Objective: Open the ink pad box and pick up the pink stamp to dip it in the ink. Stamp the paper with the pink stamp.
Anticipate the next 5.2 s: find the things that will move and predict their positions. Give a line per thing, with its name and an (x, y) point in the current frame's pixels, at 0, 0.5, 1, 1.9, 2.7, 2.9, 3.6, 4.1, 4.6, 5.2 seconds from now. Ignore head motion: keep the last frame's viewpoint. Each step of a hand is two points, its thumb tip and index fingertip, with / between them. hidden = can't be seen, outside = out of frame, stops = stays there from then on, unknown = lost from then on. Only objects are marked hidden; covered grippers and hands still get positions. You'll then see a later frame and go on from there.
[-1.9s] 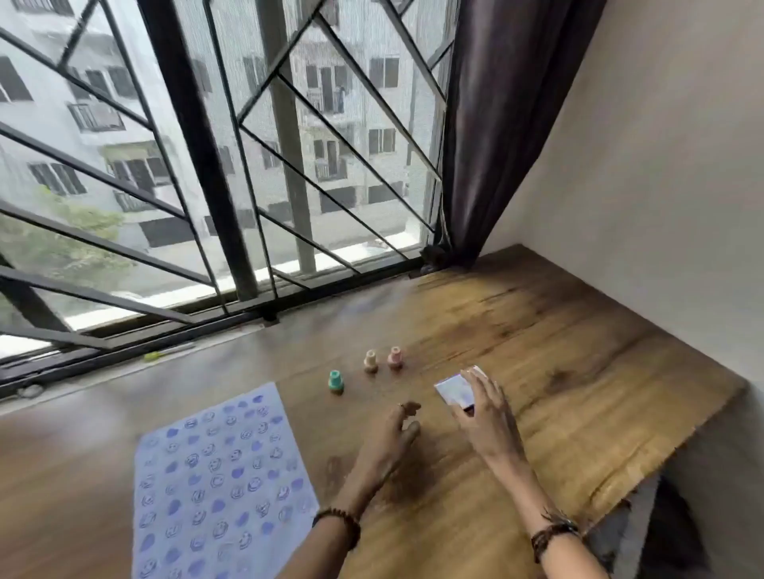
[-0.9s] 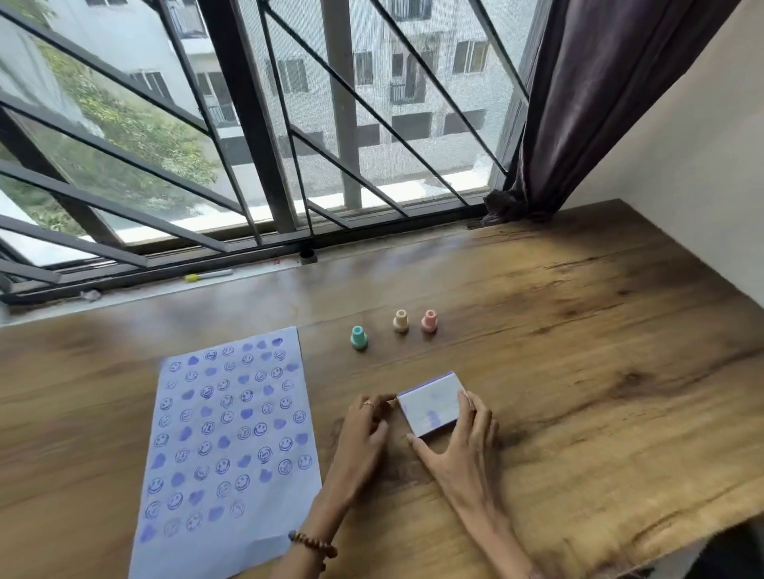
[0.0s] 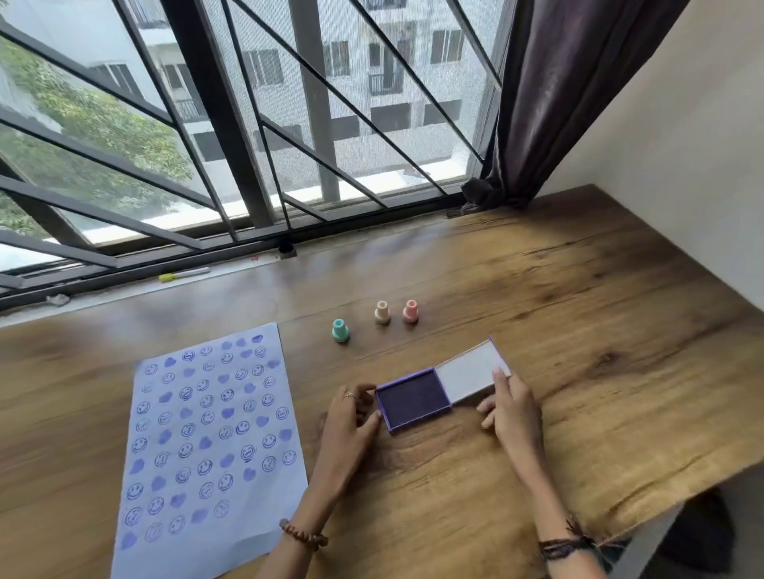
white ink pad lid: (473, 370) (460, 379) (475, 375) stops
pink stamp: (411, 312) (411, 312) (413, 309) (414, 379) (394, 381) (387, 394) (309, 439) (231, 504) (228, 506) (316, 429)
left hand: (378, 409)/(381, 388) (366, 375)/(377, 360) (405, 334)/(414, 304) (367, 381)/(370, 359) (396, 431)/(380, 375) (396, 428)/(382, 374) (242, 496)/(239, 412) (192, 556)/(187, 448) (195, 552)/(185, 450) (210, 473)/(204, 418)
right hand: (498, 367)/(484, 389) (469, 354)/(471, 380) (406, 312)/(407, 305) (424, 363)/(412, 375) (394, 367)/(390, 371) (385, 377)/(384, 378) (303, 441)/(301, 438) (234, 496)/(235, 492) (233, 489)/(242, 488) (316, 424)/(316, 416)

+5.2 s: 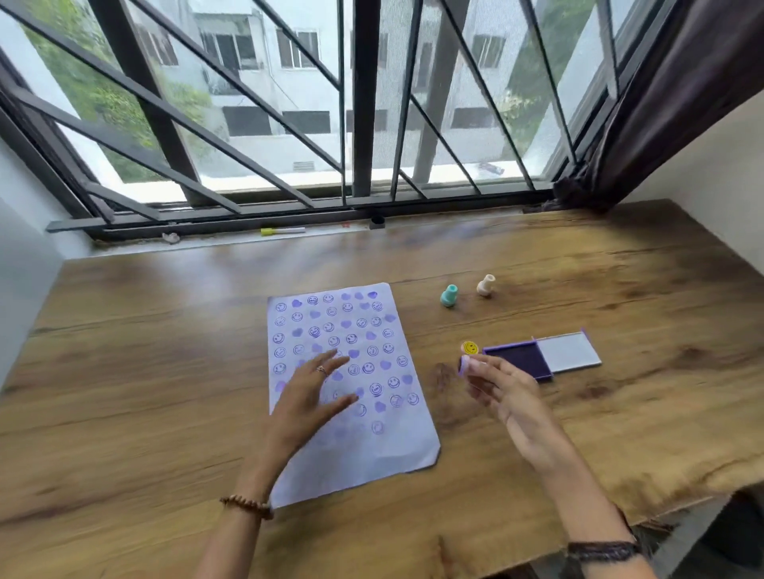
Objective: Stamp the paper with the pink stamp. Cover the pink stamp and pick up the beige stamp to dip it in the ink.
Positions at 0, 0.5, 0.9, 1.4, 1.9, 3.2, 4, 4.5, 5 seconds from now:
pink stamp: (470, 365) (528, 349) (503, 341) (509, 330) (529, 313) (534, 288) stops
beige stamp: (486, 285) (486, 285) (486, 285) (486, 285) (486, 285) (503, 294) (533, 333) (525, 349) (511, 361)
pink stamp cap with yellow smiley: (469, 349) (468, 349) (486, 343) (504, 330) hidden hidden hidden hidden hidden
left hand: (356, 396)/(348, 350) (473, 352)/(470, 340) (485, 349)/(493, 341) (510, 339)/(504, 329) (524, 324)/(526, 312) (498, 304)/(498, 292) (483, 348)/(486, 337) (506, 383)/(478, 321) (505, 385)/(490, 341)
right hand: (467, 362)/(464, 357) (528, 347)/(529, 342) (499, 346)/(505, 335) (528, 317)/(509, 325) (523, 312)/(527, 313) (493, 292)/(499, 293) (534, 320)/(530, 331) (521, 351)/(519, 348) (515, 345)/(510, 347)

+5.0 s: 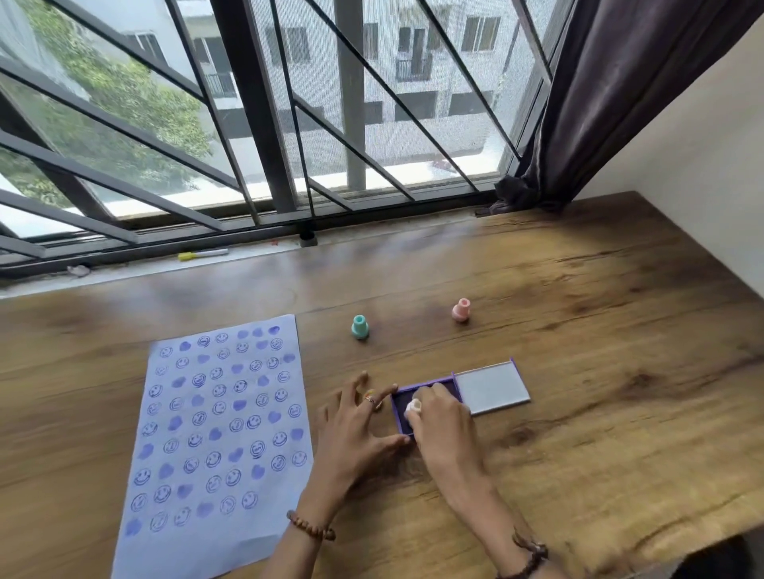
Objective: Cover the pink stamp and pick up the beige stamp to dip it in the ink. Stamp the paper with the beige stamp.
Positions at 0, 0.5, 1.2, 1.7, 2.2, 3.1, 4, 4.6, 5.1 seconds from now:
beige stamp: (414, 409) (409, 419) (297, 490) (268, 506) (268, 502) (275, 500) (274, 497) (291, 467) (392, 432)
stamped sheet of paper: (217, 442) (217, 442) (215, 462) stops
left hand: (411, 436)/(398, 381) (346, 454)/(318, 368) (280, 532)/(261, 430) (257, 549)/(262, 433) (259, 476)/(255, 434) (287, 495)/(289, 435) (289, 485)/(287, 433) (215, 460)/(227, 437) (262, 454)/(273, 446)
right hand: (418, 390)/(417, 390) (413, 412)/(402, 422) (303, 484)/(288, 490) (263, 502)/(272, 497) (266, 490)/(277, 482) (278, 508)/(274, 496) (269, 496)/(272, 488) (290, 461)/(287, 461) (401, 431)/(402, 433)

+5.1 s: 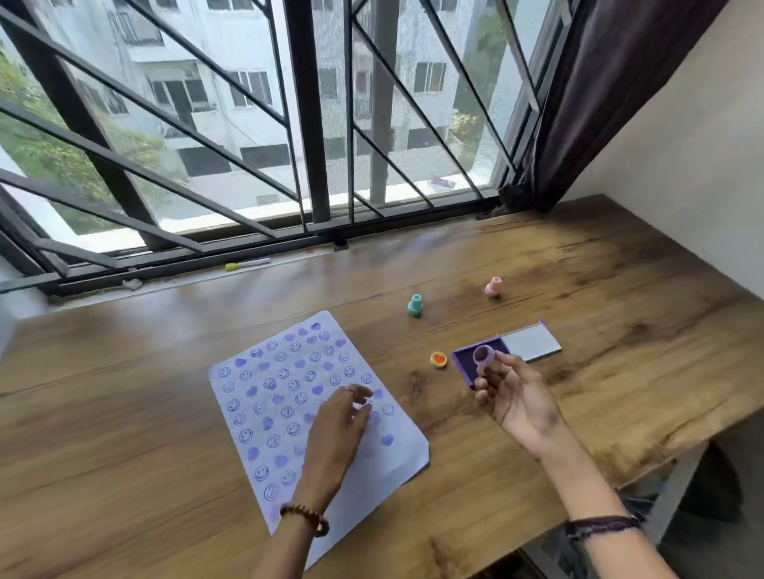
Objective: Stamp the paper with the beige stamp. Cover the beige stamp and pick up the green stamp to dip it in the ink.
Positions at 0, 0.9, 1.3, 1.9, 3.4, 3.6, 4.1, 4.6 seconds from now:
beige stamp: (485, 357) (481, 342) (488, 329) (475, 312) (454, 294) stops
green stamp: (415, 304) (415, 304) (415, 304) (415, 304) (420, 308) (433, 312) (475, 320) (501, 341)
beige stamp cap with red heart: (438, 359) (456, 345) (477, 330) (468, 315) hidden hidden hidden hidden
green stamp cap with yellow smiley: hidden hidden hidden hidden hidden hidden (460, 319) (432, 359)
left hand: (365, 403)/(373, 396) (460, 348)/(458, 340) (488, 331)/(484, 325) (475, 318)/(468, 313) (409, 317)/(415, 304) (422, 317)/(425, 308) (465, 330)/(458, 317) (443, 367)/(439, 341)
right hand: (493, 354)/(489, 360) (484, 344)/(484, 338) (490, 334)/(490, 322) (475, 316)/(475, 305) (420, 312)/(421, 299) (433, 318)/(433, 307) (476, 312)/(477, 328) (502, 338)/(502, 338)

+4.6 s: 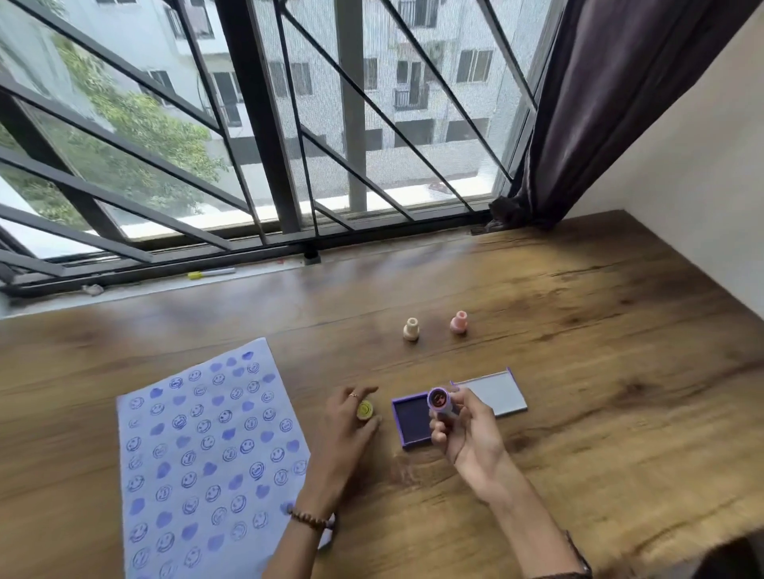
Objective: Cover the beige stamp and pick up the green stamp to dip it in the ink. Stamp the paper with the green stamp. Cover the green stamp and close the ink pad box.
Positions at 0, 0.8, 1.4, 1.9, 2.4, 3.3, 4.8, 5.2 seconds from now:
green stamp: (439, 400) (448, 407) (437, 400) (411, 419) (309, 490) (343, 459) (389, 391) (376, 380)
green stamp cap with yellow smiley: (364, 409) hidden hidden (362, 413) (362, 413) (362, 413) (375, 390) (365, 380)
left hand: (377, 419)/(378, 387) (415, 441)/(389, 399) (415, 441)/(389, 398) (345, 453)/(337, 411) (268, 551)/(274, 457) (281, 507)/(277, 438) (376, 398)/(385, 395) (361, 384)/(371, 381)
right hand: (443, 396)/(438, 398) (445, 394)/(446, 400) (435, 399)/(435, 390) (406, 423)/(404, 415) (303, 492)/(312, 475) (343, 454)/(338, 454) (381, 404)/(384, 388) (370, 380)/(375, 387)

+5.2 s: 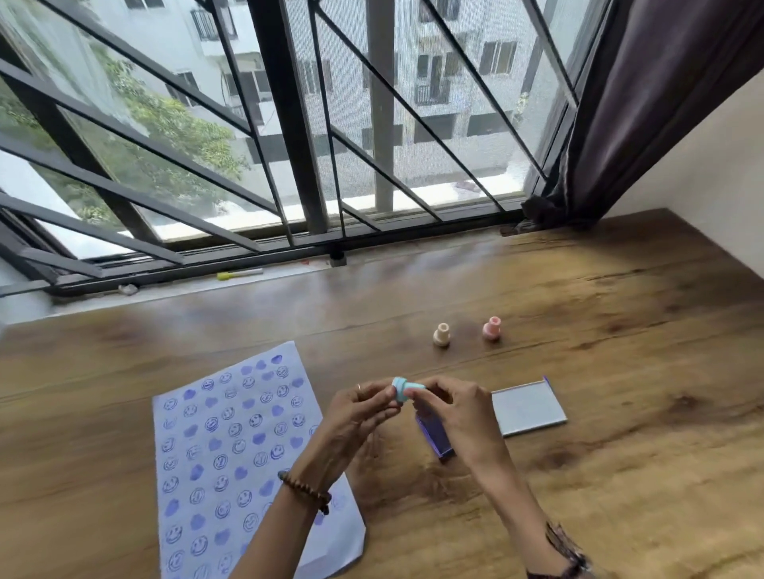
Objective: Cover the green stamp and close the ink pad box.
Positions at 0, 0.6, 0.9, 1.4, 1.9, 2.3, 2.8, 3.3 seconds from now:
white ink pad lid: (528, 407) (528, 407) (528, 407) (525, 406) (526, 402) (461, 431) (458, 430) (458, 440)
green stamp: (408, 389) (391, 351) stops
left hand: (393, 393)/(404, 390) (384, 357)/(386, 348) (383, 363)/(386, 350) (441, 456)/(422, 402) (439, 464)/(421, 408) (435, 460)/(422, 412) (409, 446)/(404, 396) (411, 445)/(404, 393)
right hand: (404, 389)/(408, 397) (393, 355)/(392, 344) (405, 352)/(406, 340) (529, 426)/(561, 415) (537, 414)/(562, 403) (454, 473)/(451, 464) (439, 456)/(459, 421) (439, 471)/(461, 427)

